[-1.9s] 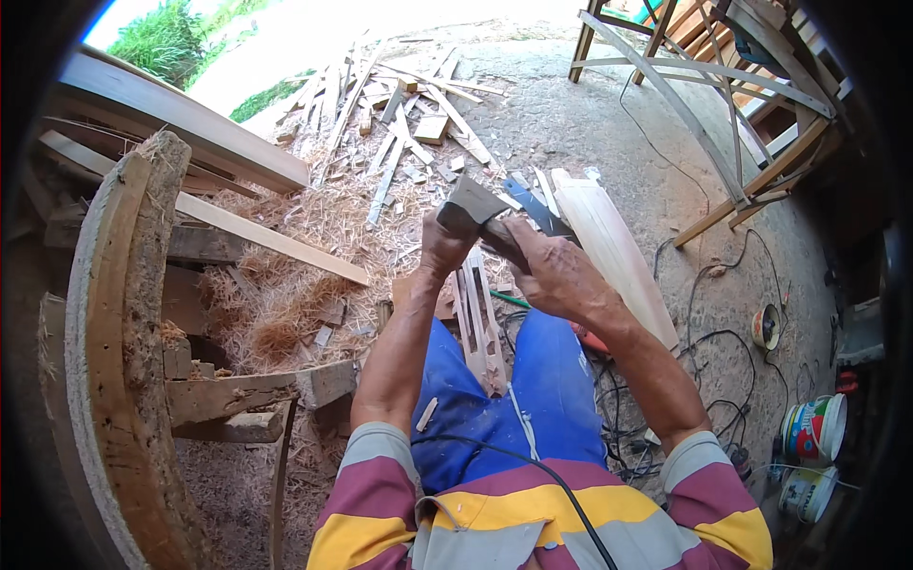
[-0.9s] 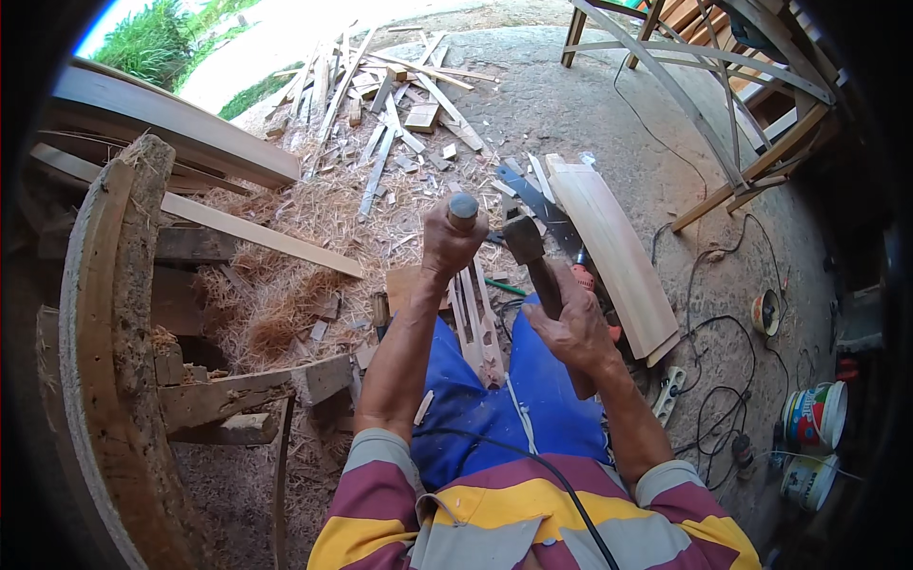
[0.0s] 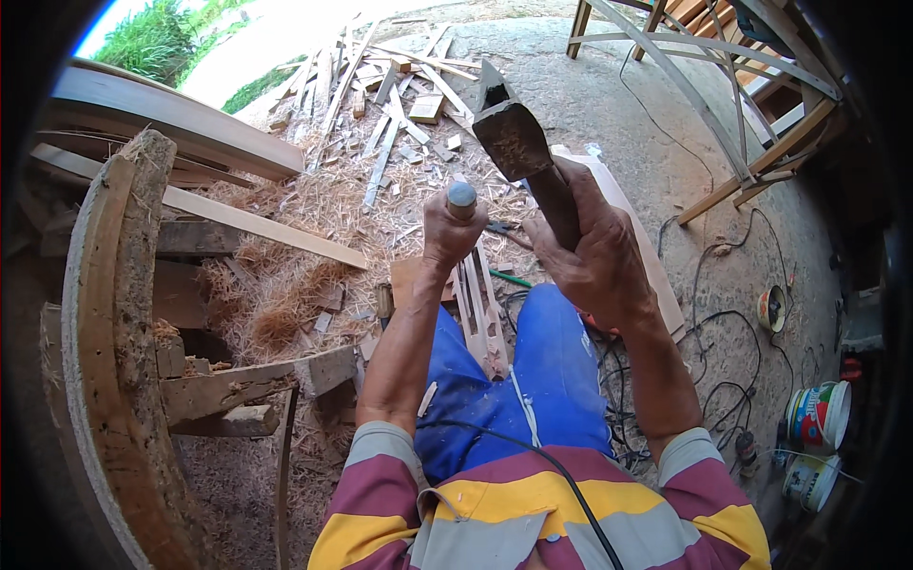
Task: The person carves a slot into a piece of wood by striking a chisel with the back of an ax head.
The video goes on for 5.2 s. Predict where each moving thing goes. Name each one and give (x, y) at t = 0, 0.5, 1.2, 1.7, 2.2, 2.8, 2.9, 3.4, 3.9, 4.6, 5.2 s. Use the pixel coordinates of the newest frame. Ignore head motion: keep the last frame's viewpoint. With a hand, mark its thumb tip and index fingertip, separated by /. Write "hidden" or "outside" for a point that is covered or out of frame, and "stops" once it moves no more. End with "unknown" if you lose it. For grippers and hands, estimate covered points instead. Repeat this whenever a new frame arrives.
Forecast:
ax with wooden handle: (536, 168) (486, 214) (515, 260) (535, 269) (486, 232) (547, 167) (499, 176) (480, 235) (556, 297) (514, 270) (507, 283)
chisel with metal-capped handle: (461, 204) (454, 204) (444, 205) (461, 219) (443, 228) (455, 233) (451, 232) (457, 240) (462, 249) hidden hidden
left hand: (480, 205)/(471, 210) (485, 215)/(485, 197) (470, 210)/(460, 213) (486, 221)/(473, 223) (481, 236)/(473, 218) (476, 236)/(470, 232) (477, 238)/(473, 230) (488, 247)/(485, 229) (492, 252)/(476, 255) (501, 266)/(496, 251) (503, 270)/(496, 253)
right hand: (534, 229)/(539, 168) (526, 249)/(513, 207) (518, 301)/(523, 254) (530, 309)/(539, 265) (528, 278)/(514, 229) (536, 240)/(541, 177) (524, 245)/(517, 195) (518, 271)/(512, 240) (535, 344)/(541, 305) (533, 326)/(532, 278) (541, 324)/(537, 275)

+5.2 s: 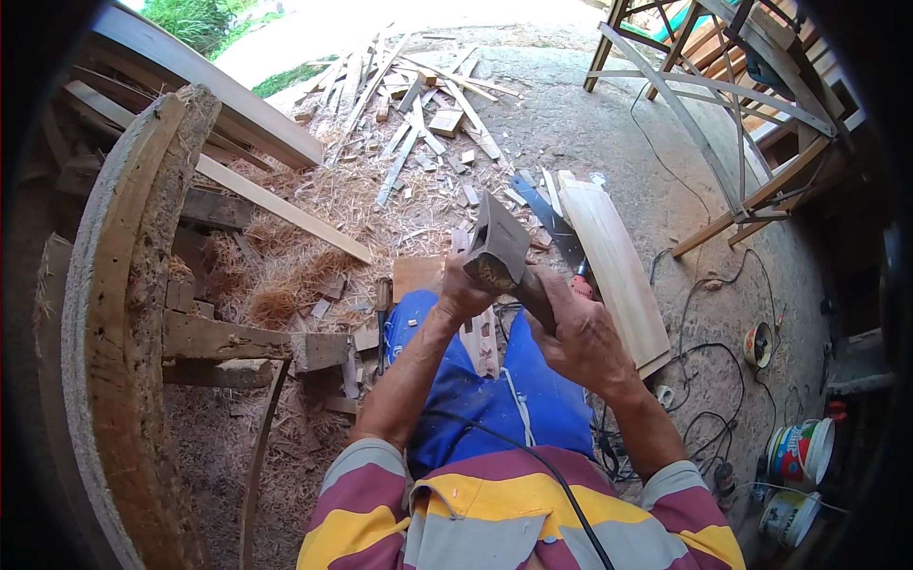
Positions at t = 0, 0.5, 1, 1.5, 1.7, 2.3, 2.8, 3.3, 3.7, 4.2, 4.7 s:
ax with wooden handle: (514, 271) (526, 267) (536, 304) (558, 308) (557, 309) (573, 281) (556, 293) (513, 280) (499, 282) (521, 304) (539, 297)
chisel with metal-capped handle: hidden (477, 270) (475, 286) (496, 260) (496, 260) (492, 255) (494, 260) (488, 271) (482, 280) (476, 292) (481, 262)
left hand: (508, 270)/(504, 253) (503, 275)/(501, 258) (506, 296)/(491, 295) (519, 267)/(504, 266) (519, 266)/(504, 265) (510, 267)/(503, 264) (512, 267)/(507, 262) (510, 289)/(511, 270) (502, 294)/(506, 275) (504, 300)/(497, 294) (504, 265)/(494, 263)
right hand: (540, 313)/(542, 265) (542, 307)/(546, 260) (527, 343)/(540, 308) (541, 354)/(552, 309) (540, 353)/(551, 307) (548, 339)/(565, 284) (547, 345)/(561, 284) (544, 334)/(544, 280) (534, 337)/(532, 284) (534, 350)/(537, 313) (542, 340)/(553, 293)

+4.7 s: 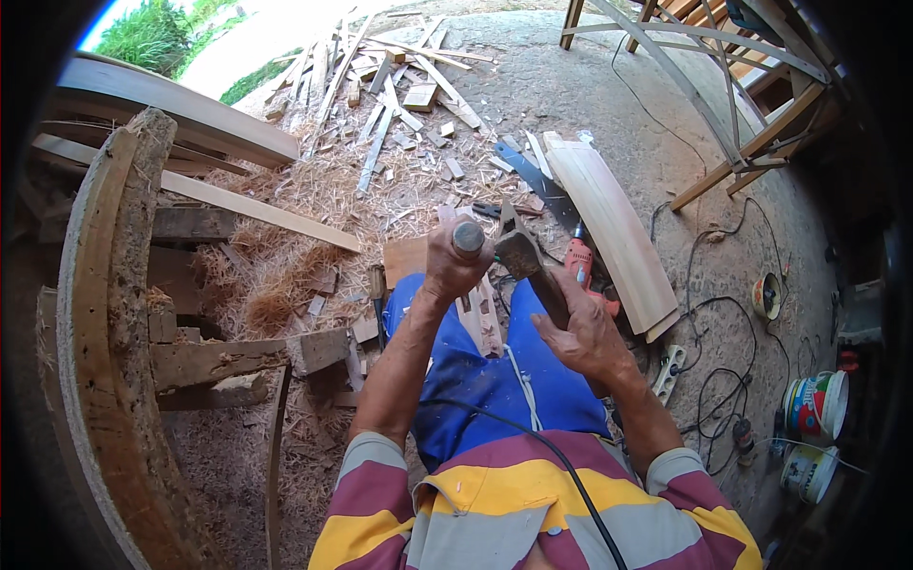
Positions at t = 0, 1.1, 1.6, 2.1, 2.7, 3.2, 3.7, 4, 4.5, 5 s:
ax with wooden handle: (532, 271) (535, 187) (482, 219) (545, 272) (522, 228) (501, 193) (472, 193) (501, 246) (537, 273) (546, 275)
chisel with metal-capped handle: (468, 239) (455, 241) (451, 234) (447, 226) (459, 217) (456, 226) (452, 234) (467, 276) (504, 347) (449, 196)
left hand: (492, 240)/(482, 238) (486, 243)/(482, 232) (485, 252)/(485, 236) (476, 228)/(463, 231) (490, 222)/(480, 214) (488, 233)/(486, 214) (480, 232)/(477, 222) (491, 262)/(491, 246) (520, 325)/(507, 324) (475, 199)/(462, 203)
right hand: (540, 316)/(547, 265) (539, 257)/(550, 189) (527, 283)/(518, 243) (542, 314)/(551, 270) (535, 287)/(541, 228) (519, 269)/(524, 206) (526, 245)/(525, 195) (528, 297)/(527, 238) (541, 312)/(548, 272) (539, 321)/(548, 280)

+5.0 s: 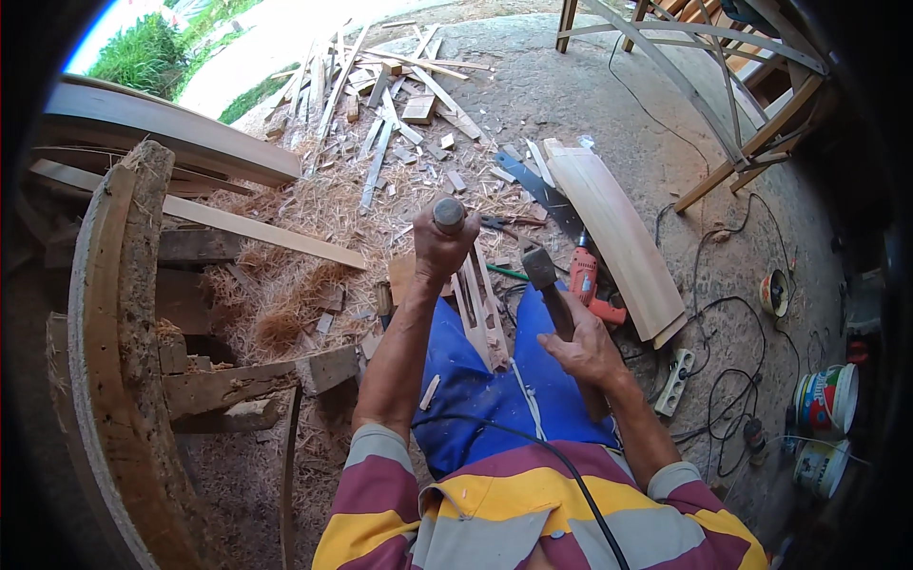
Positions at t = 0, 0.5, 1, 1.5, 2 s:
ax with wooden handle: (549, 292) (495, 197) (553, 176) (536, 214) (527, 210)
chisel with metal-capped handle: (449, 217) (455, 207) (460, 197) (470, 210) (462, 212)
left hand: (476, 219)/(462, 223) (473, 227)/(468, 217) (482, 203)/(474, 198) (488, 213)/(477, 212) (481, 216)/(471, 216)
right hand: (543, 339)/(551, 296) (520, 270)/(519, 211) (535, 242)/(547, 186) (536, 269)/(540, 208) (527, 266)/(531, 207)

